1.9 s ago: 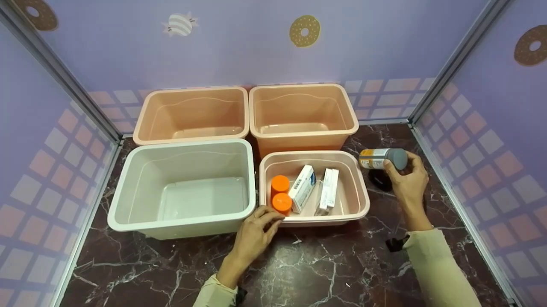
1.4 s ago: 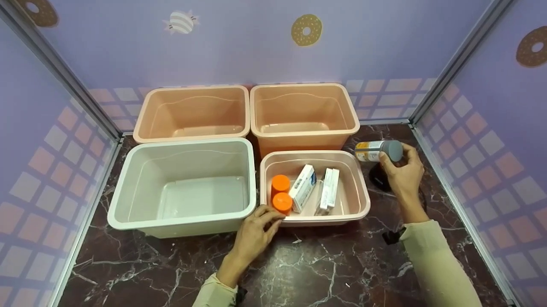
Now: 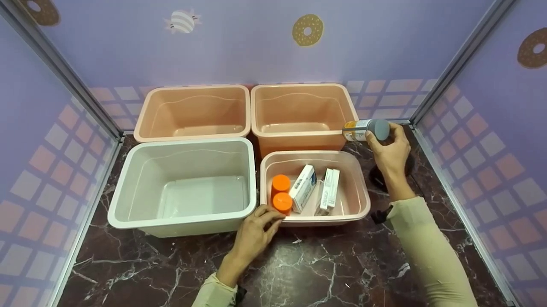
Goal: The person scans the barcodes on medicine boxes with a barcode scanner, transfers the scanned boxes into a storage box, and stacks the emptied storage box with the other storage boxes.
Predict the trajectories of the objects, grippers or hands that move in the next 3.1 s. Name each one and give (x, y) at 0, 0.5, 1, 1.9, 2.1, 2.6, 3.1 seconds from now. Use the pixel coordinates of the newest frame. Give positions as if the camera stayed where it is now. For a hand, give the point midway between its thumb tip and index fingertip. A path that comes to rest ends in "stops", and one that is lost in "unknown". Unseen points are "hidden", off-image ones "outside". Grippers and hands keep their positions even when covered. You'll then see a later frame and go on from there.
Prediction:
small medicine bottle with grey cap: (365, 130) (357, 123) (353, 119) (343, 120) (341, 120) stops
right hand: (372, 126) (364, 118) (358, 113) (345, 113) (343, 113) (339, 113) (338, 114)

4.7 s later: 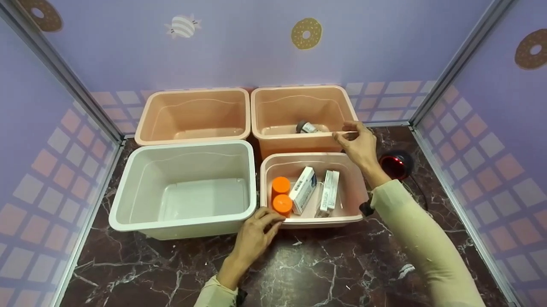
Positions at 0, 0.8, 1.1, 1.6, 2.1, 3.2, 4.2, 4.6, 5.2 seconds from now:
right hand: (335, 125) (327, 136) (322, 143) (317, 154) (304, 167) (285, 195) (284, 203) stops

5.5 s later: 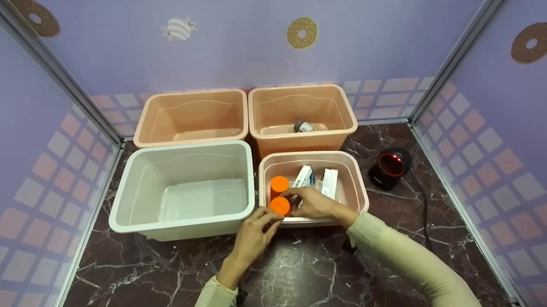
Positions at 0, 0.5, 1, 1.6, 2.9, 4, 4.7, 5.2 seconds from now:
orange medicine bottle: (280, 207) (281, 206) (284, 205) (289, 202) (301, 187) (321, 176) (338, 171) (346, 169)
right hand: (281, 203) (281, 200) (285, 201) (290, 195) (303, 179) (322, 167) (341, 161) (350, 159)

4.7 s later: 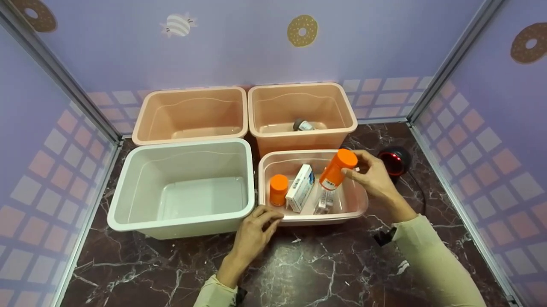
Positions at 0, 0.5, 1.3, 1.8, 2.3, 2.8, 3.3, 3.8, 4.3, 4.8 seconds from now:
orange medicine bottle: (338, 170) (346, 168) (355, 165) (365, 162) (374, 161) (381, 163) (384, 165) (387, 167) stops
right hand: (341, 160) (350, 158) (360, 155) (370, 153) (379, 152) (386, 154) (389, 155) (390, 158) stops

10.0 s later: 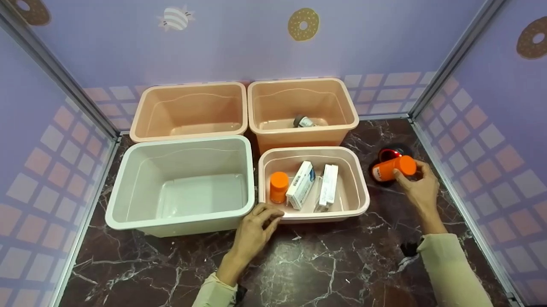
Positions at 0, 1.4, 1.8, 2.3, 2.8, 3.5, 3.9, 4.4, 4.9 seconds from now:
orange medicine bottle: (393, 169) (388, 160) (384, 155) (379, 148) (376, 141) (370, 128) (368, 122) (364, 115) (359, 111)
right hand: (398, 163) (393, 154) (389, 148) (385, 141) (381, 134) (374, 121) (373, 115) (369, 108) (363, 103)

